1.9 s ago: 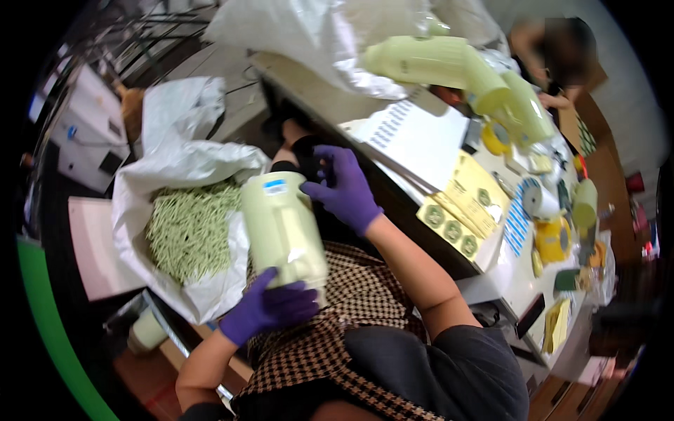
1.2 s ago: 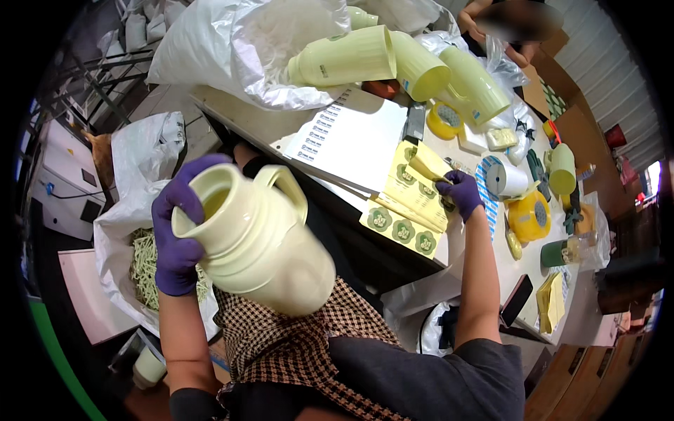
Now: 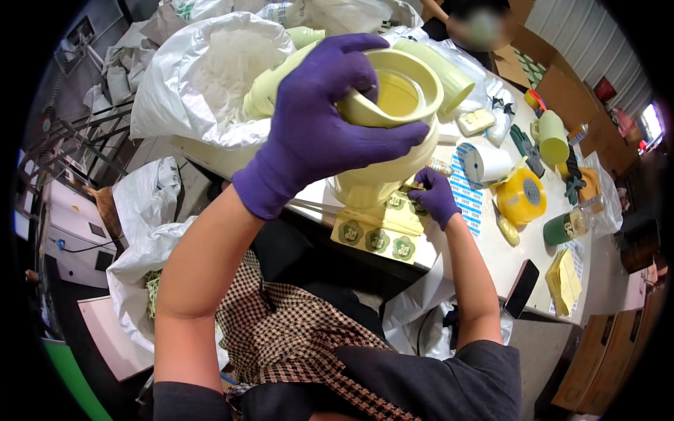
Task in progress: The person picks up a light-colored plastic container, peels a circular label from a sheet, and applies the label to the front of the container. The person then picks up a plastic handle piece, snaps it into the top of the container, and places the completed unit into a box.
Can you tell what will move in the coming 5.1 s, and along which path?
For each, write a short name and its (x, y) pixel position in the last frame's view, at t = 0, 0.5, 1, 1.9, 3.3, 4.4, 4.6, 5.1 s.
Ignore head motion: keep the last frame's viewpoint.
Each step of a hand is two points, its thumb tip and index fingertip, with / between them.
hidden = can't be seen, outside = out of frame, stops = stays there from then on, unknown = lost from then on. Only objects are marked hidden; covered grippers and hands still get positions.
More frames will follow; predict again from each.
pale green plastic jug: (385, 132) (392, 121) (396, 120) (254, 296) (244, 290) (247, 306) (249, 307) (254, 290)
round green label: hidden (396, 200) (396, 200) (393, 196) (349, 279) (262, 289) hidden hidden
yellow label backing sheet: (405, 196) (387, 187) stops
left hand: (409, 134)/(369, 97) (411, 138)/(385, 102) (416, 141)/(386, 101) (223, 245)/(227, 235) (339, 168)/(351, 153) (228, 255)/(220, 249) (231, 251)/(226, 248) (254, 335)/(242, 308)
right hand: (409, 195)/(410, 181) (398, 198)/(405, 182) (405, 189)/(406, 183) (394, 201)/(398, 175) (362, 266)/(360, 264) (259, 293)/(259, 253) (279, 338)/(258, 278) (294, 309)/(274, 279)

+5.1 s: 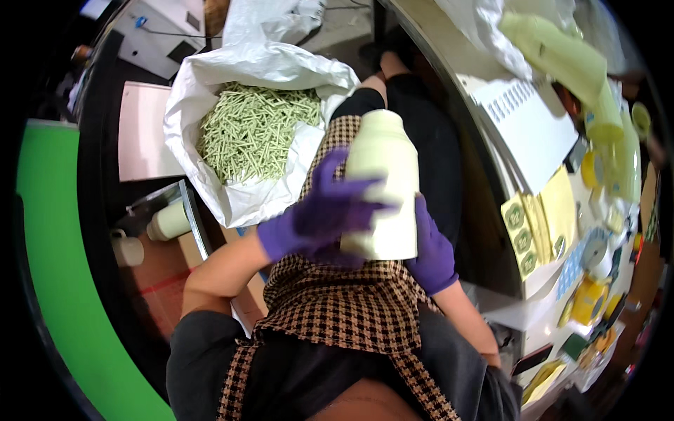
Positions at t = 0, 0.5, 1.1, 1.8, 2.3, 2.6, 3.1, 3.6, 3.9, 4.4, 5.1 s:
pale green plastic jug: (383, 184) (379, 181) (381, 188) (400, 193) (392, 192) (392, 192) (392, 192) (392, 192) (392, 189) (393, 204) (389, 218)
small utility knife: (581, 224) (581, 224) (579, 222) (576, 220) (557, 154) (520, 124) (519, 123) (516, 116) (488, 141) (423, 186) (431, 219)
small black logo sticker: hidden hidden hidden hidden hidden hidden hidden hidden hidden (393, 177) (402, 204)
left hand: (374, 247)/(387, 210) (372, 277)/(373, 274) (291, 214)/(298, 197) (410, 179)/(425, 156) (492, 155)/(502, 134) (492, 161)/(504, 135) (491, 150)/(502, 130) (481, 153)/(494, 135) (404, 112)/(409, 95) (405, 118)/(411, 107) (414, 173)/(424, 112)
right hand: (408, 234)/(421, 195) (407, 242)/(417, 198) (404, 245)/(416, 200) (574, 223)/(582, 213) (549, 155)/(556, 136) (519, 128)/(520, 118) (521, 126)/(521, 116) (523, 120)/(523, 109) (488, 164)/(489, 135) (421, 200)/(406, 181) (421, 227)/(408, 210)

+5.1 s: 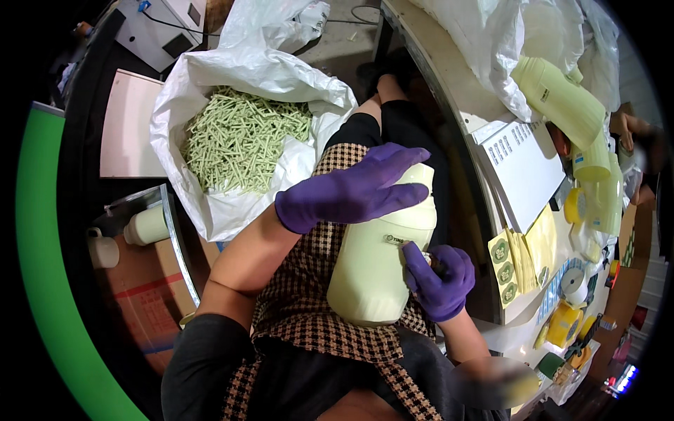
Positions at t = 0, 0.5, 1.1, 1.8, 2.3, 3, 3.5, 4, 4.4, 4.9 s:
pale green plastic jug: (379, 250) (377, 251) (346, 224) hidden hidden hidden hidden hidden hidden hidden
pale green plastic jug: (147, 226) (147, 226) (147, 226) (147, 226) (147, 226) (141, 239) (139, 341) (181, 253) (242, 263) (251, 270)
small utility knife: (423, 256) (421, 255) (543, 247) hidden hidden hidden hidden hidden hidden (541, 253)
small black logo sticker: (395, 240) (398, 244) (336, 207) hidden hidden hidden hidden hidden hidden hidden
left hand: (412, 213)/(427, 153) (389, 241)/(419, 154) (363, 143)/(368, 132) (319, 175)/(335, 169) (167, 240)/(164, 236) (157, 243)/(142, 245) (142, 328)/(141, 330) (187, 281)/(193, 267) (202, 268)/(207, 250) (246, 247)/(247, 225)
right hand: (412, 261)/(403, 248) (412, 259)/(405, 246) (525, 268)/(548, 256) (509, 239)/(522, 206) unknown

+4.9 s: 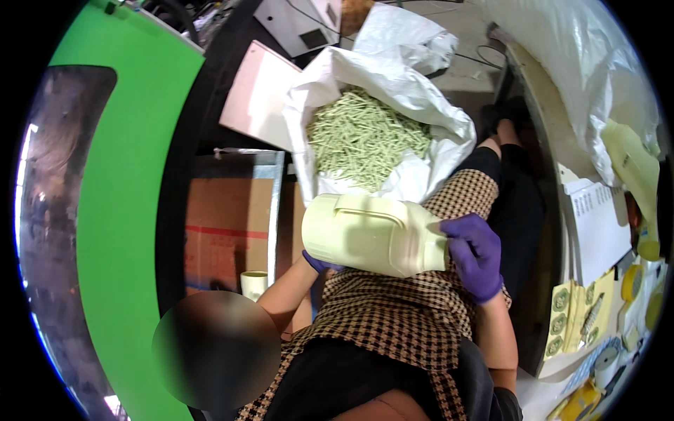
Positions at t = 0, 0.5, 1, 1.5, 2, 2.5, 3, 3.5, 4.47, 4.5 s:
pale green plastic jug: (374, 236) (401, 209) (421, 194) (467, 180) (580, 225) (510, 219) (603, 273) (547, 233) (613, 297) (614, 305)
translucent plastic ring: hidden hidden hidden hidden hidden (621, 128) (397, 205) (417, 218) hidden hidden
left hand: (349, 228)/(355, 210) (411, 250)/(399, 179) (421, 227)/(420, 153) (429, 232)/(448, 203) (407, 221)/(403, 200) (416, 213)/(411, 172) (404, 239)/(399, 155) (429, 239)/(440, 192) (436, 252)/(459, 262) (436, 261)/(458, 275)
right hand: (451, 244)/(453, 214) (420, 217)/(414, 202) (432, 246)/(432, 219) (419, 242)/(419, 215) (607, 109)/(612, 106) (611, 127)/(619, 134) (388, 232)/(392, 222) (406, 233)/(408, 221) (560, 341)/(576, 332) (568, 356)/(583, 349)

